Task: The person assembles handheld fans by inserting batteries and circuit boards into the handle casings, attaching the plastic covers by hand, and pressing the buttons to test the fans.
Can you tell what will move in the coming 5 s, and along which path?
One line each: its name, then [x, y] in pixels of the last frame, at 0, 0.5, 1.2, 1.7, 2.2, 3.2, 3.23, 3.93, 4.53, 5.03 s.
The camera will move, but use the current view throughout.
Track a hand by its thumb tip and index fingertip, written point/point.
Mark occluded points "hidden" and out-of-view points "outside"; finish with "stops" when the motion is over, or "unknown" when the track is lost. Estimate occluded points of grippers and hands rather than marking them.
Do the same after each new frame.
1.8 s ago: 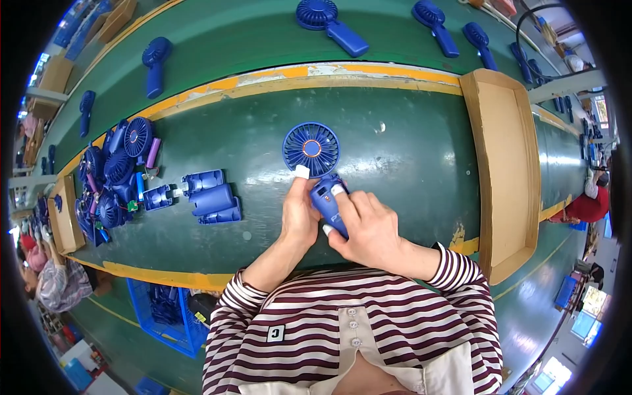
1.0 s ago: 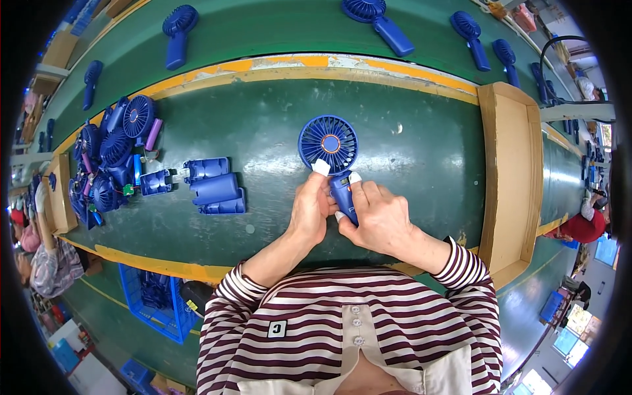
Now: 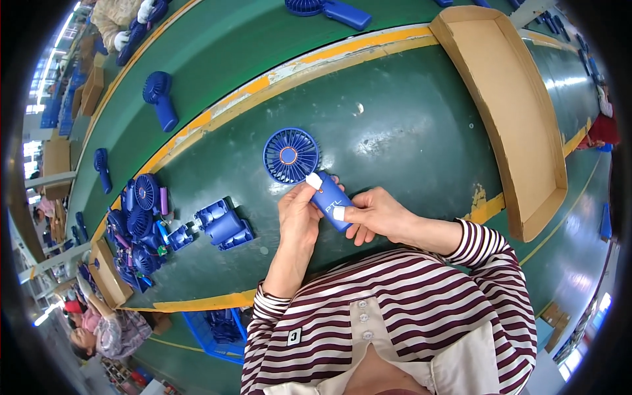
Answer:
blue handheld fan: [306, 174] [310, 175] [311, 177] [311, 173] [325, 156] [312, 173] [312, 172] [318, 169] [352, 223] [332, 196]
blue handle cover with PTL logo: [332, 201] [338, 199] [339, 197] [342, 193] [355, 186] [339, 190] [339, 189] [344, 202] [364, 254] [351, 230]
left hand: [314, 180]/[324, 178] [320, 183]/[329, 173] [321, 185]/[330, 171] [333, 192]/[330, 167] [292, 180]/[329, 164] [322, 180]/[327, 169] [322, 180]/[327, 169] [337, 204]/[330, 168] [362, 259]/[369, 231] [348, 233]/[345, 201]
right hand: [340, 211]/[348, 224] [321, 213]/[332, 211] [327, 212]/[338, 206] [336, 211]/[336, 203] [353, 186]/[340, 195] [330, 202]/[332, 196] [330, 201]/[332, 196] [342, 162]/[351, 188] [328, 165]/[339, 177] [337, 171]/[347, 136]

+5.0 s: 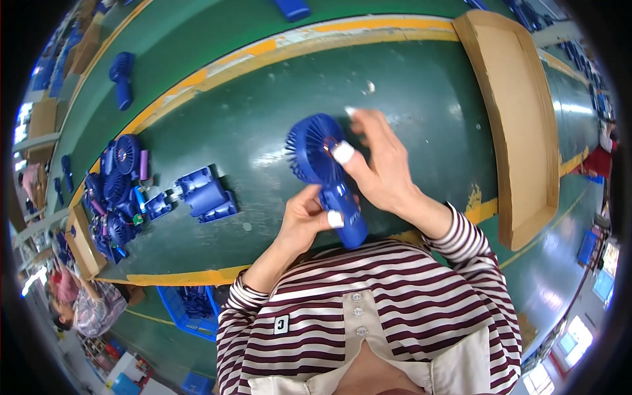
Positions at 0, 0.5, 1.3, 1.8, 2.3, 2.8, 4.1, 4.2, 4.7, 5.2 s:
blue handheld fan: [330, 176] [294, 146] [298, 155] [314, 155] [319, 156] [317, 155] [314, 153] stops
blue handle cover with PTL logo: [346, 214] [323, 171] [358, 153] [352, 132] [352, 132] [352, 132] [352, 132] [362, 147] [373, 144] [330, 185]
left hand: [343, 217]/[342, 182] [298, 163]/[309, 143] [303, 170]/[316, 159] [320, 171]/[326, 160] [323, 173]/[329, 164] [330, 184]/[329, 162] [318, 169]/[326, 160] [318, 171]/[326, 160] [313, 159]/[330, 157] [290, 153]/[327, 151]
right hand: [342, 149]/[357, 114] [336, 197]/[337, 159] [360, 176]/[373, 137] [341, 173]/[336, 165] [344, 175]/[339, 166] [345, 176]/[340, 165] [367, 173]/[362, 152] [370, 178]/[374, 147] [380, 166]/[389, 132] [344, 212]/[341, 168]

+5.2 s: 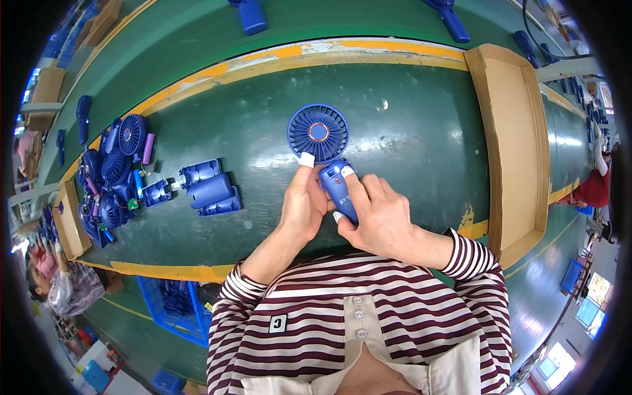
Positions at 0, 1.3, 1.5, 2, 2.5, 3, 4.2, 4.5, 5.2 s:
blue handheld fan: [324, 156] [315, 152] [309, 151] [302, 153] [311, 154] [310, 151] [317, 139] [323, 126] [344, 99]
blue handle cover with PTL logo: [340, 191] [339, 186] [336, 183] [334, 185] [341, 182] [341, 180] [345, 162] [344, 162] [366, 132]
left hand: [303, 156]/[335, 159] [327, 160]/[337, 157] [324, 156]/[333, 151] [322, 163]/[332, 151] [331, 166]/[338, 153] [334, 161]/[340, 150] [341, 150]/[344, 137] [334, 145]/[344, 129] [294, 117]/[326, 111]
right hand: [348, 219]/[351, 175] [347, 201]/[360, 173] [348, 196]/[354, 183] [334, 197]/[341, 197] [327, 194]/[336, 183] [326, 191]/[336, 184] [330, 173]/[339, 168] [338, 171]/[332, 159] [372, 122]/[349, 130]

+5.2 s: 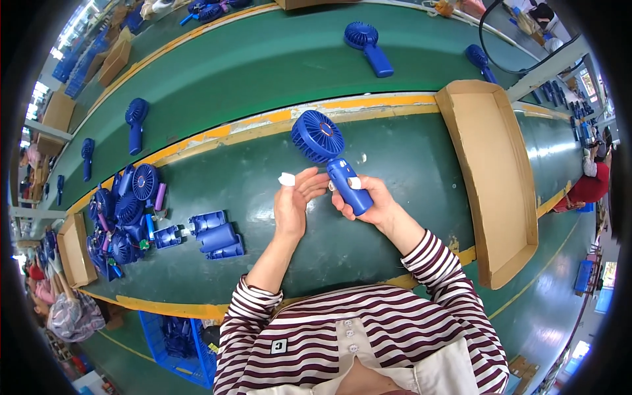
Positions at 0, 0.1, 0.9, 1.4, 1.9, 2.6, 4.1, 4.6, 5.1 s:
blue handheld fan: [331, 158] [328, 144] [378, 57] stops
blue handle cover with PTL logo: [351, 187] [347, 173] [387, 73] stops
bunch of blue handle casings: [217, 236] [217, 236] [217, 236] [217, 236] [217, 236] [228, 245] [185, 245] [181, 257] [163, 260]
left hand: [287, 178]/[314, 171] [290, 180]/[310, 172] [327, 183]/[329, 174] [329, 182]/[331, 174] [290, 220]/[290, 190] [238, 257]/[216, 218] [203, 253]/[177, 230] [204, 258]/[181, 240] [177, 254]/[169, 225]
right hand: [352, 179]/[333, 187] [346, 166]/[332, 167] [266, 293]/[235, 284] outside outside [277, 281]/[269, 276] [288, 269]/[279, 265] [289, 269]/[277, 265] [235, 320]/[210, 308]

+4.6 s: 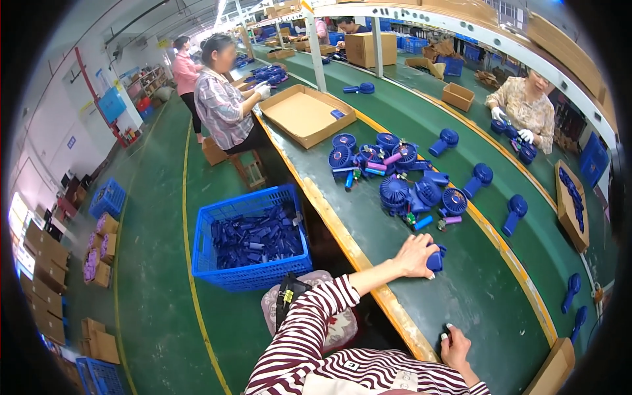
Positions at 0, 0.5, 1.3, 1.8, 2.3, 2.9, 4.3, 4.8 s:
bunch of blue handle casings: [434, 258] [422, 241] [324, 239] hidden hidden hidden hidden hidden
blue fan head with dark purple battery: [395, 191] [395, 191] [395, 191] [395, 191] [395, 191] [399, 206] [503, 281] [503, 281]
left hand: [430, 274]/[436, 250] [434, 252]/[440, 235] [315, 239]/[332, 227] [257, 238]/[263, 243] [290, 203]/[290, 200] [400, 205]/[394, 192] [386, 222]/[374, 203] [376, 203]/[368, 204]
right hand: [446, 338]/[449, 328] [379, 318]/[383, 293] [379, 307]/[374, 281] [374, 311]/[367, 286] [376, 308]/[370, 282] [357, 292]/[356, 271] [356, 289]/[355, 268] [412, 243]/[417, 233]

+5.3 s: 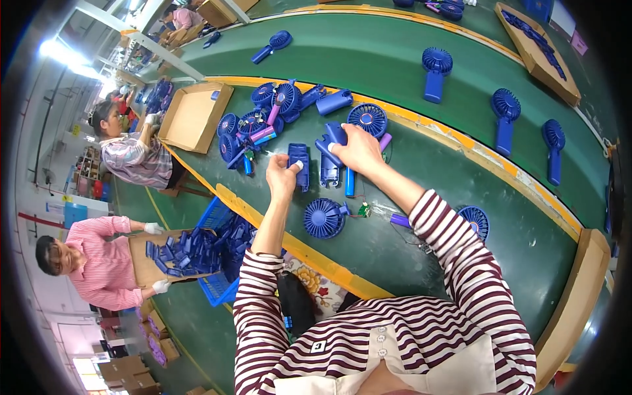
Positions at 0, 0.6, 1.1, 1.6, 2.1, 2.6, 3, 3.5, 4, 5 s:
bunch of blue handle casings: [316, 161] [317, 162] [303, 160] [245, 207] hidden hidden hidden hidden hidden hidden
blue handle casing: [335, 102] [335, 102] [335, 102] [322, 96] [310, 114] [322, 127] [326, 126] [330, 128] [328, 134] [337, 123]
blue fan head with pink battery: [286, 98] [286, 98] [286, 98] [286, 98] [286, 98] [286, 98] [290, 90] [313, 114] [306, 119] [306, 119]
open blue handle casing: hidden hidden hidden hidden hidden hidden hidden [289, 151] [287, 163] [278, 165]
open blue handle casing: [312, 96] [312, 96] [312, 96] hidden hidden hidden [296, 108] [303, 155] [301, 175] [306, 170]
left hand: [304, 164]/[290, 156] [312, 153]/[317, 156] [301, 147]/[308, 142] [242, 208]/[254, 189] [206, 233]/[195, 236] [298, 131]/[295, 120] [306, 119]/[297, 109] [307, 178]/[302, 170] [291, 177]/[272, 166] [283, 175]/[285, 168]
right hand: [336, 149]/[346, 132] [322, 136]/[325, 145] [309, 134]/[312, 138] [326, 115]/[326, 92] [309, 145]/[314, 130] [317, 157]/[323, 146] [316, 158]/[324, 146] [323, 159]/[330, 145] [303, 175]/[318, 157] [313, 144]/[324, 132]

